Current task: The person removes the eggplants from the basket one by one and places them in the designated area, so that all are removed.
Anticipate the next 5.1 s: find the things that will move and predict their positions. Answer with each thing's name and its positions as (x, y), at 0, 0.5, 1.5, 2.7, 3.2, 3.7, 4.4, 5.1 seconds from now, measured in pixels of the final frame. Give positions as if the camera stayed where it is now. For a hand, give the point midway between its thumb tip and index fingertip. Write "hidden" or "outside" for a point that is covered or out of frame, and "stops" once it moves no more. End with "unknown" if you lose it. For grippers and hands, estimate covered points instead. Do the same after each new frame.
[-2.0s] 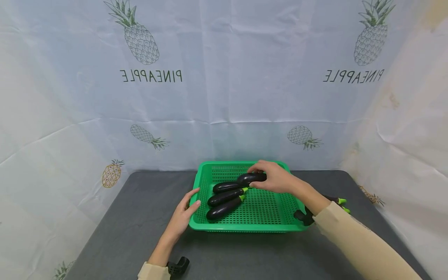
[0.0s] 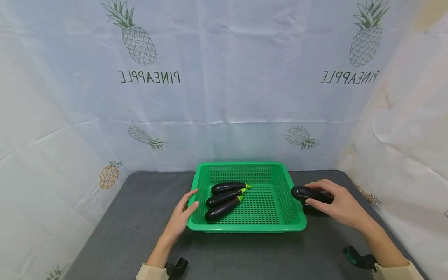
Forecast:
dark purple eggplant: (314, 195) (324, 203) (325, 220) (325, 222) stops
right hand: (309, 197) (319, 202) (315, 222) (317, 225) (317, 229) (316, 227) (317, 227) (313, 216)

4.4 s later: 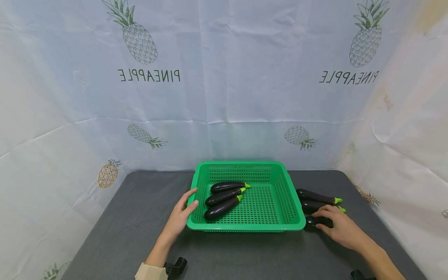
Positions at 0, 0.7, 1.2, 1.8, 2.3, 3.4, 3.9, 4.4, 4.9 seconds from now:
right hand: (316, 226) (312, 215) (306, 204) (295, 201) (291, 200) (290, 201) unknown

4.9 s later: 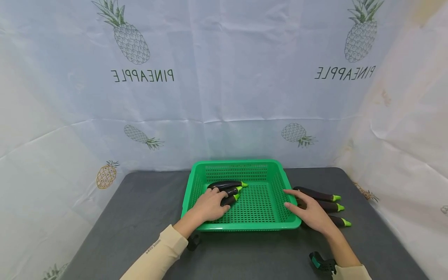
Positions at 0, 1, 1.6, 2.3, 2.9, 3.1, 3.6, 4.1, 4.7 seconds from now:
dark purple eggplant: (220, 207) (224, 207) (227, 205) (221, 201) (212, 197) (207, 197) (194, 193) (182, 191) (172, 186)
left hand: (229, 204) (232, 212) (232, 210) (226, 203) (213, 203) (208, 202) (194, 197) (182, 195) (171, 189)

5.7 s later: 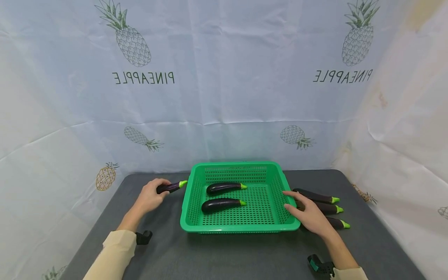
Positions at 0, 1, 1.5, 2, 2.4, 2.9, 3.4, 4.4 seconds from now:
left hand: (167, 189) (171, 193) (171, 191) (170, 185) (176, 181) (191, 181) (210, 185) (231, 200)

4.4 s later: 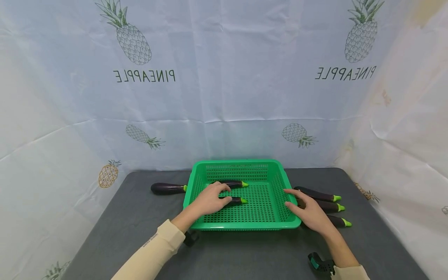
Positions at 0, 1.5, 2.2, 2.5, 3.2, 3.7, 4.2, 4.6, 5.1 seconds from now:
dark purple eggplant: (223, 202) (227, 206) (228, 204) (226, 204) (216, 199) (202, 188) (187, 182) (175, 180) (168, 181)
left hand: (231, 197) (234, 209) (232, 206) (230, 206) (217, 201) (202, 191) (186, 185) (173, 182) (166, 183)

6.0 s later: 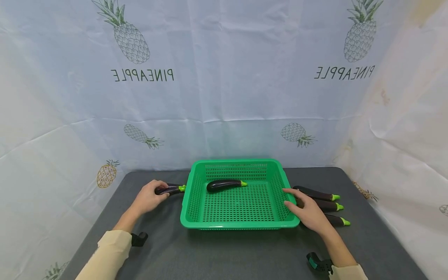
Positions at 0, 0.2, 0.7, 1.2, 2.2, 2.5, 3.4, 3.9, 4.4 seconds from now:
dark purple eggplant: (168, 190) (167, 192) (165, 195) (164, 196) (163, 200) stops
left hand: (166, 193) (167, 195) (170, 197) (171, 197) (174, 185) (182, 183) (211, 177) (224, 174) (232, 177)

